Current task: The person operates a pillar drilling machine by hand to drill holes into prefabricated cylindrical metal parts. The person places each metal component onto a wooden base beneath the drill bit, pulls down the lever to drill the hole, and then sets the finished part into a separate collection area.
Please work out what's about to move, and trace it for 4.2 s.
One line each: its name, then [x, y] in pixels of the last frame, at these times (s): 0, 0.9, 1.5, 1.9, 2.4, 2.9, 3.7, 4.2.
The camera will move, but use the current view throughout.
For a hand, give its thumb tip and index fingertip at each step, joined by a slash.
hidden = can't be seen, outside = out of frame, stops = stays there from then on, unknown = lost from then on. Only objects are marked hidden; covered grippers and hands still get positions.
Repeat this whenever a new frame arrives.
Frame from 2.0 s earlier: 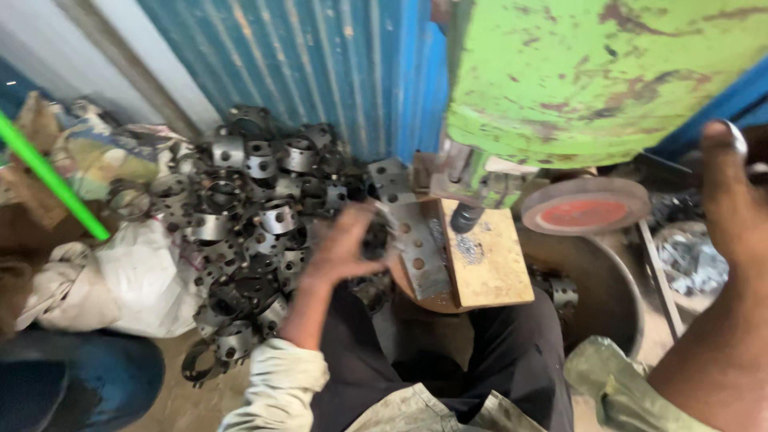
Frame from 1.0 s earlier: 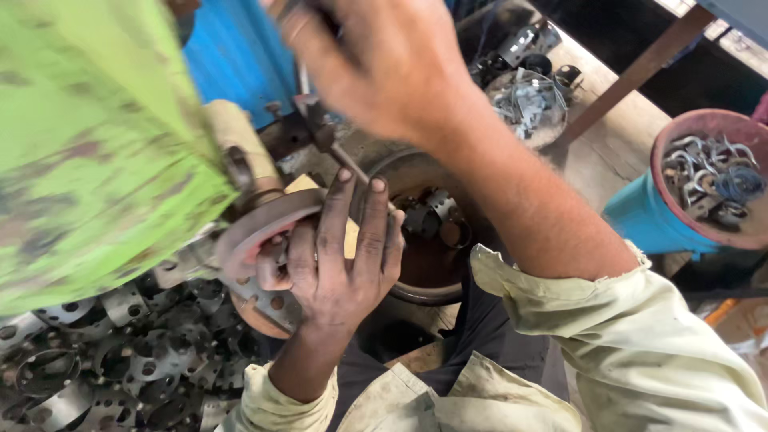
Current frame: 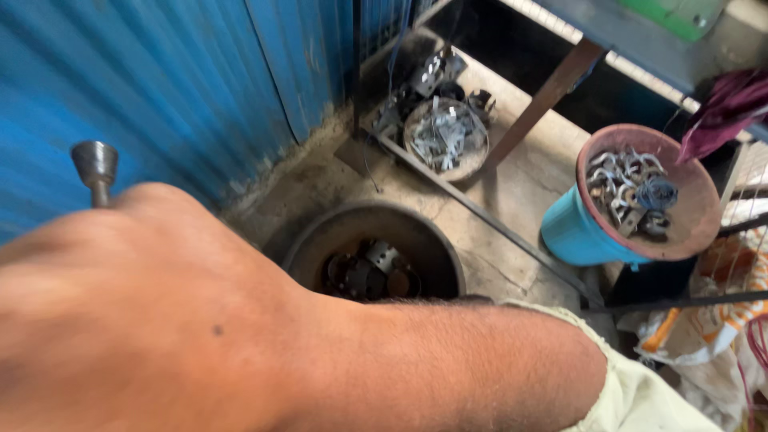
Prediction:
perforated steel ring: hidden outside outside [123, 431] [126, 426] stops
spoked drill feed lever: hidden hidden [58, 278] [73, 256] [69, 291] [124, 241] [108, 254] [109, 251]
left hand: [395, 291]/[383, 271] outside outside [174, 418]/[83, 398] [173, 417]/[96, 393] [177, 417]/[103, 390] [174, 420]/[102, 389] [171, 421]/[100, 391]

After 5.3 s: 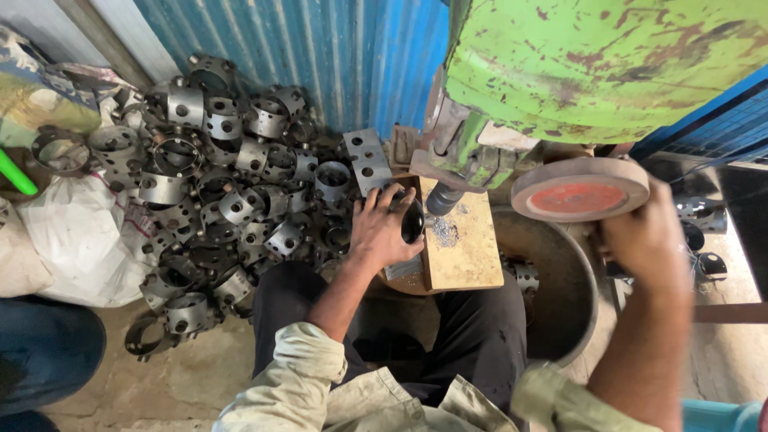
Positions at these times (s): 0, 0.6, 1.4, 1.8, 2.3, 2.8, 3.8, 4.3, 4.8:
spoked drill feed lever: [614, 149] [614, 148] [609, 152] [619, 147] [611, 137] [615, 135] [604, 130] [617, 129] [624, 130]
right hand: [605, 188]/[590, 176] [612, 185]/[589, 171] [590, 193]/[584, 187] [592, 189]/[585, 182] [584, 187]/[608, 149] [585, 182]/[608, 140] [580, 175]/[596, 139] [620, 171]/[609, 183] [629, 159]/[619, 173]

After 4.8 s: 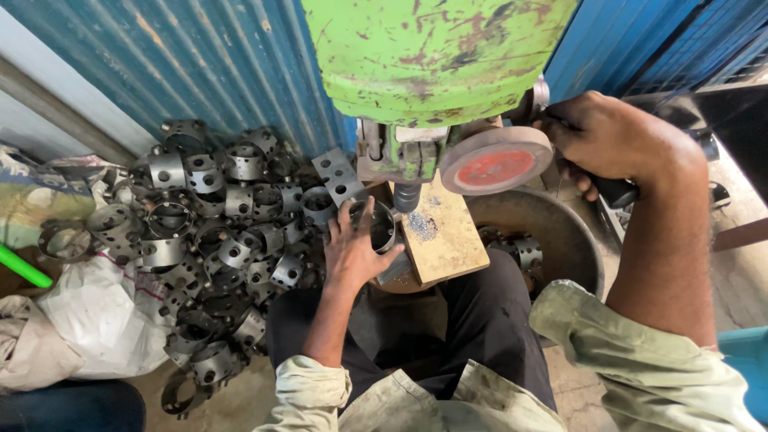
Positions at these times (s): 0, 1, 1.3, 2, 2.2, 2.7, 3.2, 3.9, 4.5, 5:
right hand: [546, 127]/[544, 140] [549, 146]/[547, 135] [528, 161]/[536, 138] [530, 154]/[523, 140] [530, 157]/[525, 132] [525, 159]/[539, 116] [518, 153]/[534, 113] [515, 148]/[531, 107] [540, 132]/[538, 132] [535, 126]/[537, 140]

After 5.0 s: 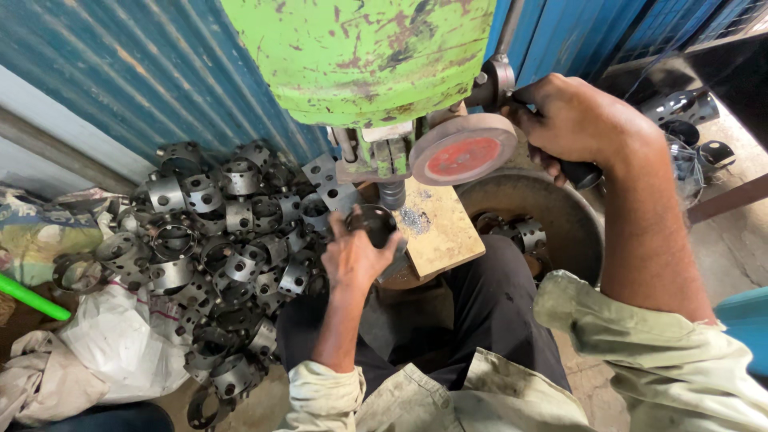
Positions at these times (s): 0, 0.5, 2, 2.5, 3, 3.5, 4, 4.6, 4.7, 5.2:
spoked drill feed lever: [499, 83] [507, 79] [520, 86] [517, 89] [517, 90] [517, 92] [522, 92] [514, 92] [512, 91] [506, 85]
left hand: [397, 239]/[355, 211] [400, 244]/[373, 196] [392, 238]/[380, 192] [392, 238]/[380, 193] [392, 238]/[380, 194] [392, 239]/[380, 195] [393, 242]/[379, 195] [393, 240]/[379, 195] [392, 239]/[378, 194] [394, 240]/[373, 192]
right hand: [511, 113]/[515, 126] [517, 115]/[519, 122] [523, 135]/[520, 106] [518, 134]/[519, 103] [519, 129]/[519, 114] [522, 136]/[513, 117] [510, 145]/[512, 126] [512, 145]/[516, 101] [513, 146]/[518, 100] [507, 140]/[515, 94]

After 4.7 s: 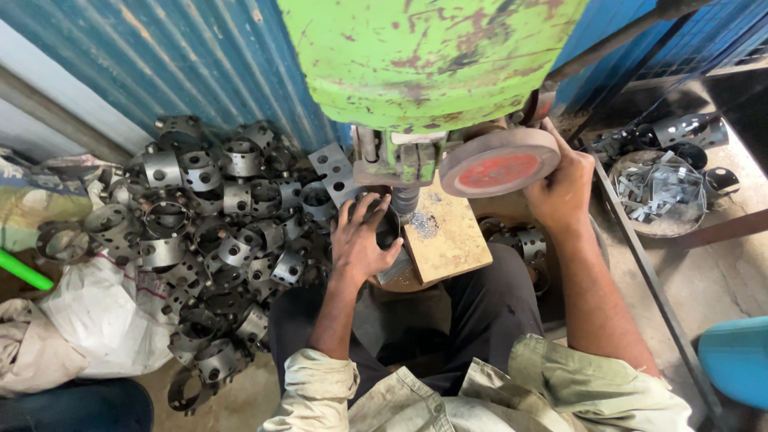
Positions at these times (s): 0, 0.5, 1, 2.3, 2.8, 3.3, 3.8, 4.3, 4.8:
spoked drill feed lever: [539, 103] [534, 97] [534, 97] [535, 89] [528, 94] [547, 100] [548, 101] stops
left hand: [397, 242]/[387, 195] [399, 243]/[382, 192] [396, 243]/[379, 193] [396, 223]/[347, 194] [402, 242]/[377, 188] [398, 238]/[374, 192] stops
right hand: [534, 160]/[544, 113] [529, 153]/[542, 107] [527, 154]/[540, 107] [550, 130]/[549, 144] [542, 136]/[542, 143] [554, 142]/[549, 139] [550, 150]/[544, 135] [539, 161]/[539, 163] [537, 162]/[545, 167]

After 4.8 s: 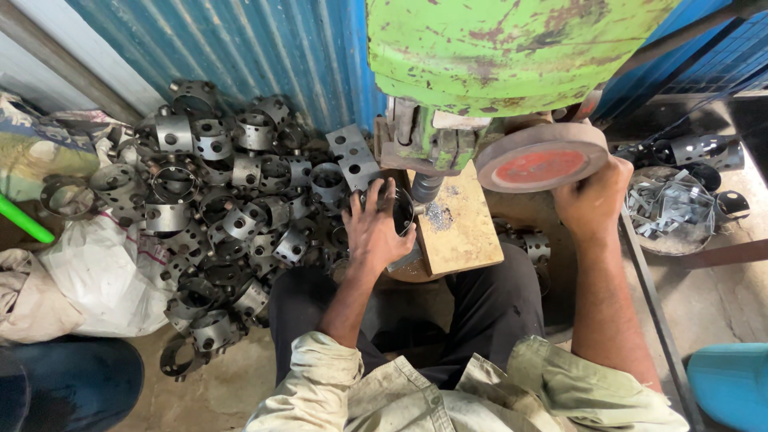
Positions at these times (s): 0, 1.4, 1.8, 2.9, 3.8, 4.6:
perforated steel ring: [391, 210] [389, 209] [388, 209] [324, 222] [465, 349] [508, 255]
spoked drill feed lever: [586, 102] [574, 96] [568, 97] hidden [569, 84] hidden
left hand: [410, 228]/[389, 179] [408, 228]/[388, 180] [408, 228]/[388, 179] [342, 248]/[328, 189] [480, 358]/[480, 339] [498, 277]/[492, 248]
right hand: [561, 161]/[569, 167] [559, 159]/[578, 108] [554, 157]/[575, 108] [556, 36]/[556, 36] [567, 79]/[570, 72] [591, 209]/[591, 200]

